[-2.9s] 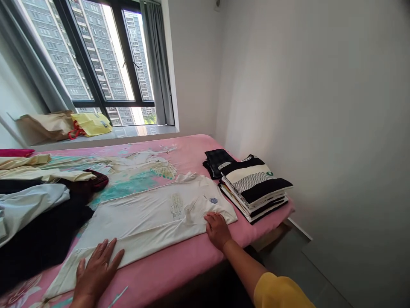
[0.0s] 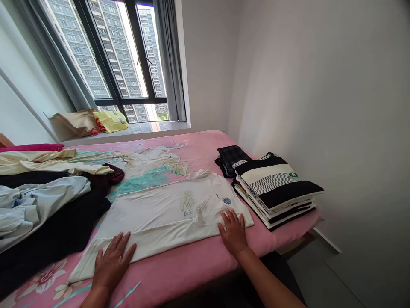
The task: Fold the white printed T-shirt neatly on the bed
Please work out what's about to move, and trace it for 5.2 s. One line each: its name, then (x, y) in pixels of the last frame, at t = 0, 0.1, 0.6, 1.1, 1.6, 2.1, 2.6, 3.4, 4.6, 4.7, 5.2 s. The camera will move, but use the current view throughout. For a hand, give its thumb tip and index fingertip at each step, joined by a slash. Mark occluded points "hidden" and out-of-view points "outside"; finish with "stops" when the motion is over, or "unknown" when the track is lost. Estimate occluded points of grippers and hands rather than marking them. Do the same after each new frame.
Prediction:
white printed T-shirt: (170, 216) (170, 216) (170, 216) (170, 216) (170, 216) (170, 216) (170, 216) (169, 207) (169, 213) (168, 213) (162, 212)
left hand: (131, 246)/(128, 233) (130, 246)/(128, 233) (130, 248)/(127, 235) (130, 250)/(128, 236) (132, 250)/(128, 237) (163, 242)/(164, 224) (141, 219)/(139, 211) (139, 214)/(136, 205) (128, 203)/(131, 196) (127, 201)/(132, 193) (119, 199)/(122, 201)
right hand: (221, 223)/(221, 213) (220, 223)/(221, 213) (220, 226)/(221, 216) (219, 227)/(221, 216) (220, 227)/(221, 216) (202, 222)/(200, 213) (204, 196)/(203, 193) (200, 168)/(200, 168) (195, 181)/(191, 174) (195, 180)/(190, 176) (195, 177)/(193, 176)

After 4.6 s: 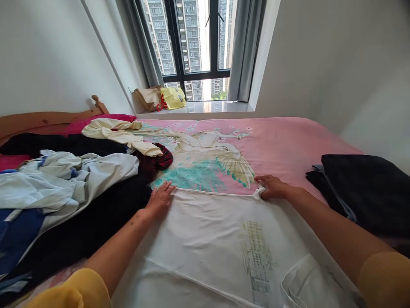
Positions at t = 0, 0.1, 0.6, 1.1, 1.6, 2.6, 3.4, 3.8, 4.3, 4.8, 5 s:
white printed T-shirt: (221, 248) (218, 247) (215, 255) (229, 289) (226, 303) (231, 300) (228, 293) (237, 295) (230, 282) (228, 294) (227, 285)
left hand: (169, 197)/(175, 188) (169, 193)/(176, 183) (160, 193)/(163, 195) (135, 242)/(141, 246) (127, 254)/(137, 253) (162, 253)/(173, 242) (164, 239)/(166, 220) (186, 242)/(185, 221) (223, 285)/(224, 273) outside outside/(302, 277)
right hand: (264, 195)/(255, 180) (264, 195)/(255, 183) (273, 196)/(268, 192) (306, 298)/(283, 277) (311, 307)/(289, 291) (239, 261)/(229, 255) (205, 247)/(218, 223) (196, 262)/(205, 233) outside/(366, 305) (390, 301)/(374, 292) outside

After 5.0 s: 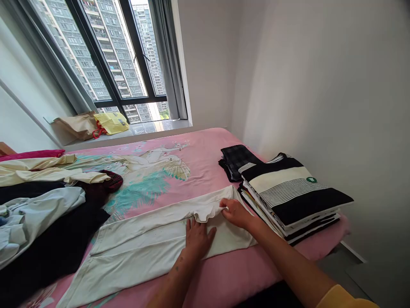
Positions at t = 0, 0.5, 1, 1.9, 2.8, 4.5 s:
white printed T-shirt: (173, 241) (169, 242) (169, 242) (171, 239) (173, 242) (190, 240)
left hand: (214, 230)/(208, 215) (198, 213)/(199, 221) (213, 233)/(211, 213) (217, 228)/(221, 223) (219, 236)/(225, 229) (110, 288)/(111, 273)
right hand: (225, 211)/(221, 210) (226, 226)/(220, 224) (227, 224)/(223, 224) (226, 206)/(222, 195) (236, 190)/(233, 185) (202, 232)/(201, 218)

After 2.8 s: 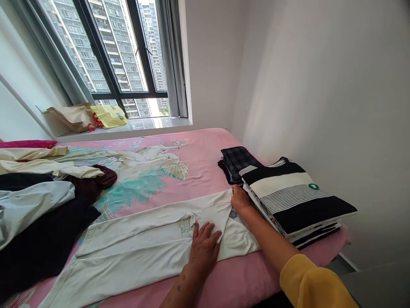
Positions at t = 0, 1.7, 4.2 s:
white printed T-shirt: (167, 245) (185, 244) (196, 238)
left hand: (216, 241)/(223, 233) (95, 296)/(97, 278) (138, 228)/(139, 226)
right hand: (235, 193)/(232, 187) (198, 236)/(198, 221) unknown

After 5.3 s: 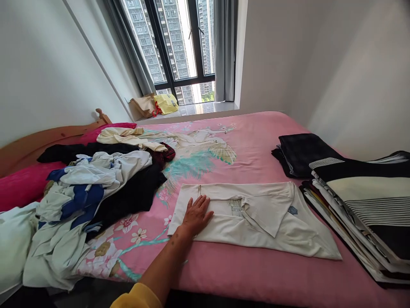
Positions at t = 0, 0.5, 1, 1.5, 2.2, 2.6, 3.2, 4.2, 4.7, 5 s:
white printed T-shirt: (243, 216) (246, 216) (256, 212) (263, 208) (271, 212) (269, 212) (271, 212) (266, 214) stops
left hand: (212, 212)/(211, 199) (181, 208)/(179, 211) (205, 197)/(200, 178) (309, 214)/(299, 192) (288, 179)/(282, 180) (289, 180)/(280, 181) (296, 172)/(284, 171) (298, 178)/(294, 177) (268, 207)/(272, 200) (254, 240)/(251, 210)

